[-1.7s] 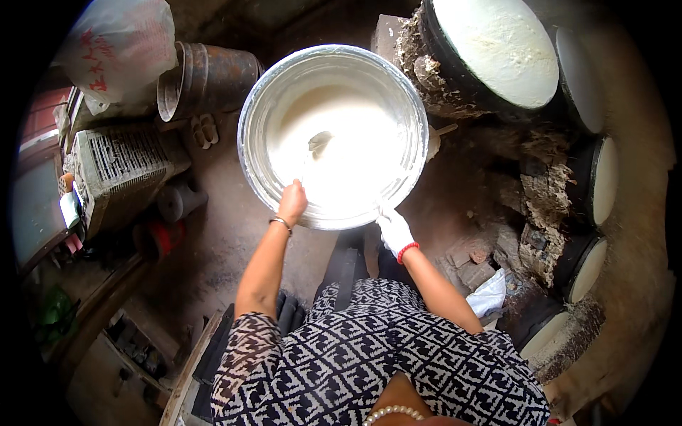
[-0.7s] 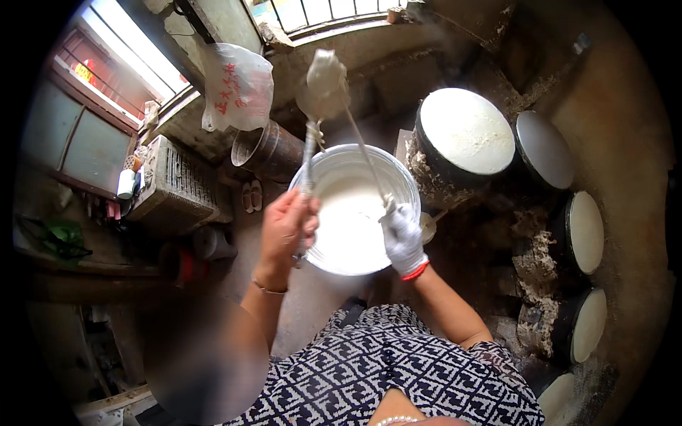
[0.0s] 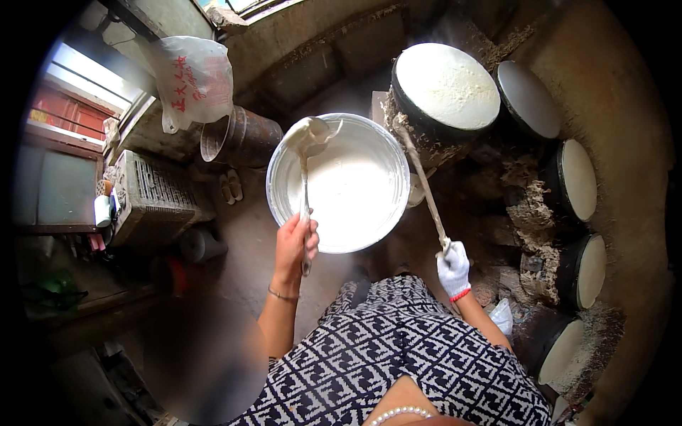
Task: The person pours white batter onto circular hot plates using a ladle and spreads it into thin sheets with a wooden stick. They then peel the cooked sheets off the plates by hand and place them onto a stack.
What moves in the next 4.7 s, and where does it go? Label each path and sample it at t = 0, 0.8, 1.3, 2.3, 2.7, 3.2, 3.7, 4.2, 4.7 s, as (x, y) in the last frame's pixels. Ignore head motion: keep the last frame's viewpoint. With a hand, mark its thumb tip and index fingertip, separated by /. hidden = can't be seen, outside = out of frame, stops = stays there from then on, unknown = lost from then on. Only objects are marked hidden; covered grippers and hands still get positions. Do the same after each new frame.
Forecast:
metal ladle: (305, 170) (500, 135) (568, 98) (550, 55) (518, 63) (510, 65) (506, 65) (485, 62) (502, 81)
wooden spreading stick: (422, 179) (524, 146) (569, 136) (548, 115) (541, 100) (547, 105) (537, 101) (529, 92) (535, 82)
left hand: (306, 216)/(315, 218) (483, 150)/(491, 156) (560, 98)/(562, 106) (541, 61)/(540, 65) (511, 68)/(507, 72) (504, 74)/(504, 79) (502, 76)/(501, 79) (493, 86)/(488, 88) (513, 107)/(508, 108)
right hand: (440, 254)/(441, 251) (521, 187)/(523, 184) (556, 162)/(557, 165) (538, 127)/(541, 127) (533, 118)/(537, 115) (540, 119)/(543, 114) (534, 121)/(537, 114) (538, 116)/(538, 113) (541, 108)/(540, 107)

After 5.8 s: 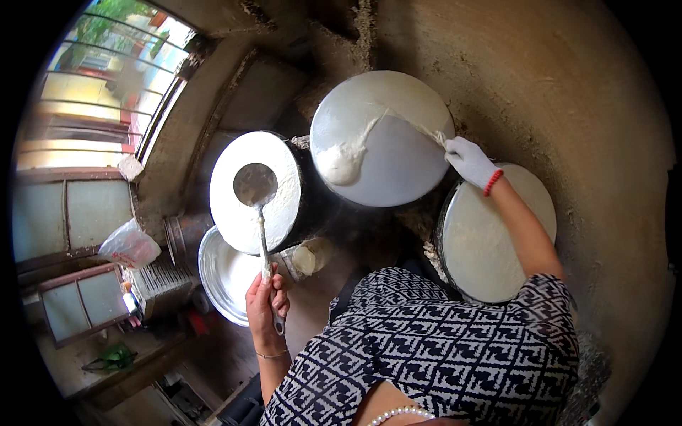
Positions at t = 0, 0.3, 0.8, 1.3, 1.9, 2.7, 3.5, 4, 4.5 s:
metal ladle: (261, 224) (248, 223) (208, 263) (204, 260) (222, 259) (254, 240) (280, 223) (277, 227) (269, 234)
wooden spreading stick: (416, 126) (409, 182) (324, 160) (359, 173) (400, 171) (428, 151) (448, 147) (431, 130) (426, 164)
left hand: (266, 276)/(275, 266) (247, 274)/(257, 264) (213, 300)/(219, 292) (207, 294)/(214, 286) (221, 297)/(229, 287) (244, 284)/(254, 275) (267, 273)/(278, 264) (267, 274)/(279, 264) (258, 279)/(270, 269)
right hand: (447, 161)/(447, 158) (440, 207)/(442, 205) (320, 196)/(318, 203) (348, 219)/(353, 214) (398, 216)/(402, 210) (434, 197)/(441, 184) (427, 191)/(432, 188) (439, 171)/(441, 169) (417, 209)/(420, 207)

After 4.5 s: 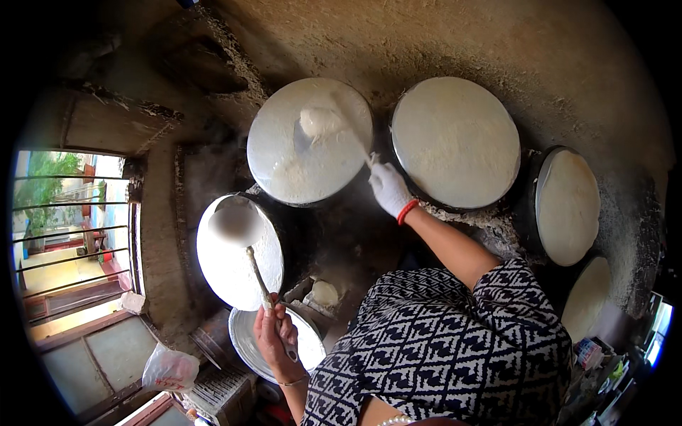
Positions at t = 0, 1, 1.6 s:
metal ladle: (255, 264) (265, 192) (262, 192)
wooden spreading stick: (353, 132) (345, 138) (316, 115)
left hand: (267, 309)/(274, 296) (274, 205)/(282, 212) (254, 237)/(271, 221)
right hand: (373, 173)/(374, 169) (366, 186)/(366, 172) (359, 173)/(357, 164)

